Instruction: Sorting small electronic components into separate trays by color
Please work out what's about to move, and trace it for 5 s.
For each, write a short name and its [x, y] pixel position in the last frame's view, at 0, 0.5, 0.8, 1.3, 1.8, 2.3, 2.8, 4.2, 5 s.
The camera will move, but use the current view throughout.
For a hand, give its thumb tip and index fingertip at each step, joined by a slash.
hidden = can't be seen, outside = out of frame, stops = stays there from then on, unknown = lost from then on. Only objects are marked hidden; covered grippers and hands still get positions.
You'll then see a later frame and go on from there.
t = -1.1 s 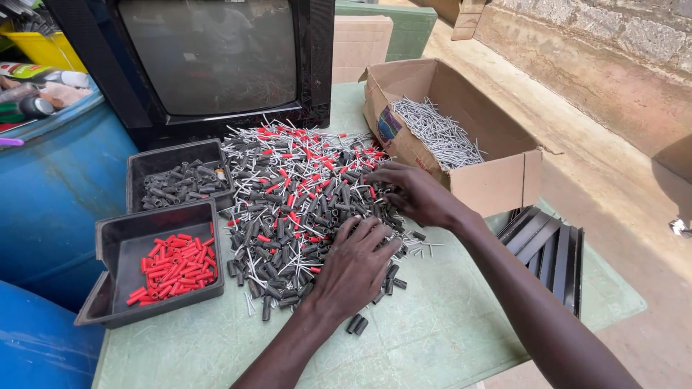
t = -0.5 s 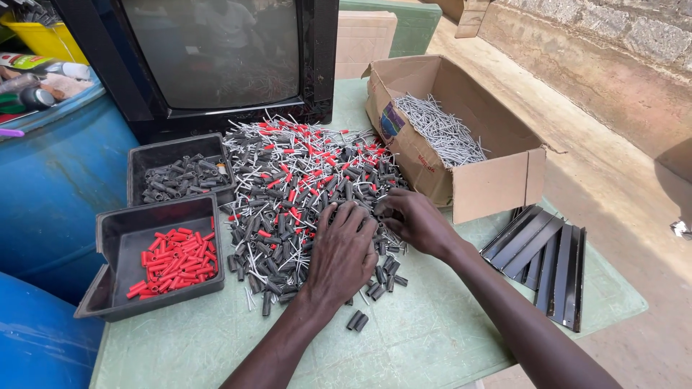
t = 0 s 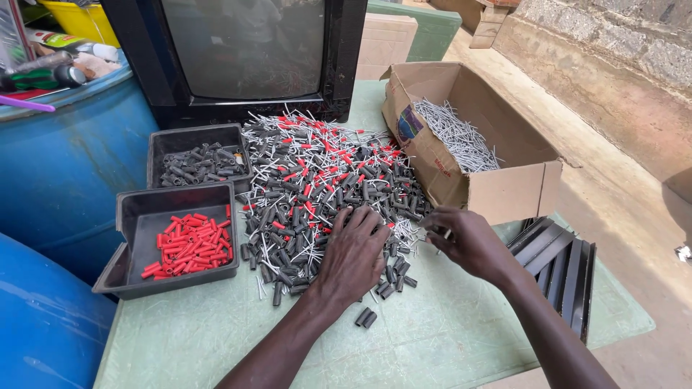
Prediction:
small bunch of grey metal pins: [407, 232] [410, 233] [405, 233] [400, 234] [397, 230] [386, 222] [351, 188] [361, 197] [368, 196]
left hand: [376, 256]/[385, 239] [377, 254]/[385, 240] [377, 254]/[385, 239] [376, 250]/[382, 230] [375, 249]/[381, 234] [373, 240]/[378, 224] [339, 214]/[342, 189] [329, 208]/[335, 201] [322, 194]/[327, 195]
right hand: [428, 240]/[421, 231] [411, 249]/[405, 228] [399, 257]/[398, 219] [387, 252]/[396, 218] [391, 243]/[393, 226] [380, 231]/[380, 221] [350, 188]/[348, 176] [355, 207]/[353, 204] [358, 200]/[362, 206]

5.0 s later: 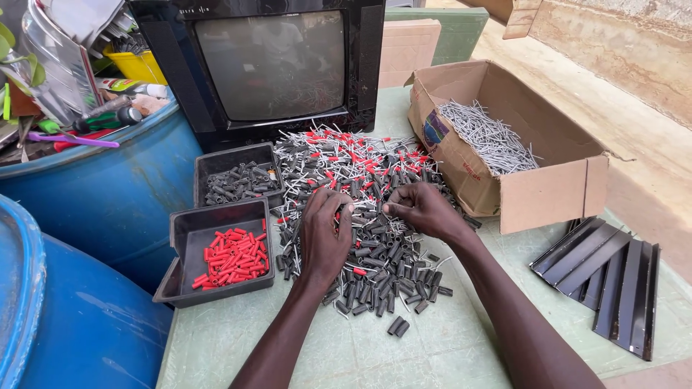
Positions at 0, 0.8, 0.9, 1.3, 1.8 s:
small bunch of grey metal pins: [394, 205] [404, 193] [406, 197] hidden hidden
right hand: [383, 210]/[388, 216] [393, 190]/[392, 195] [394, 187]/[398, 200] [387, 226]/[385, 218] [384, 230]/[387, 226]

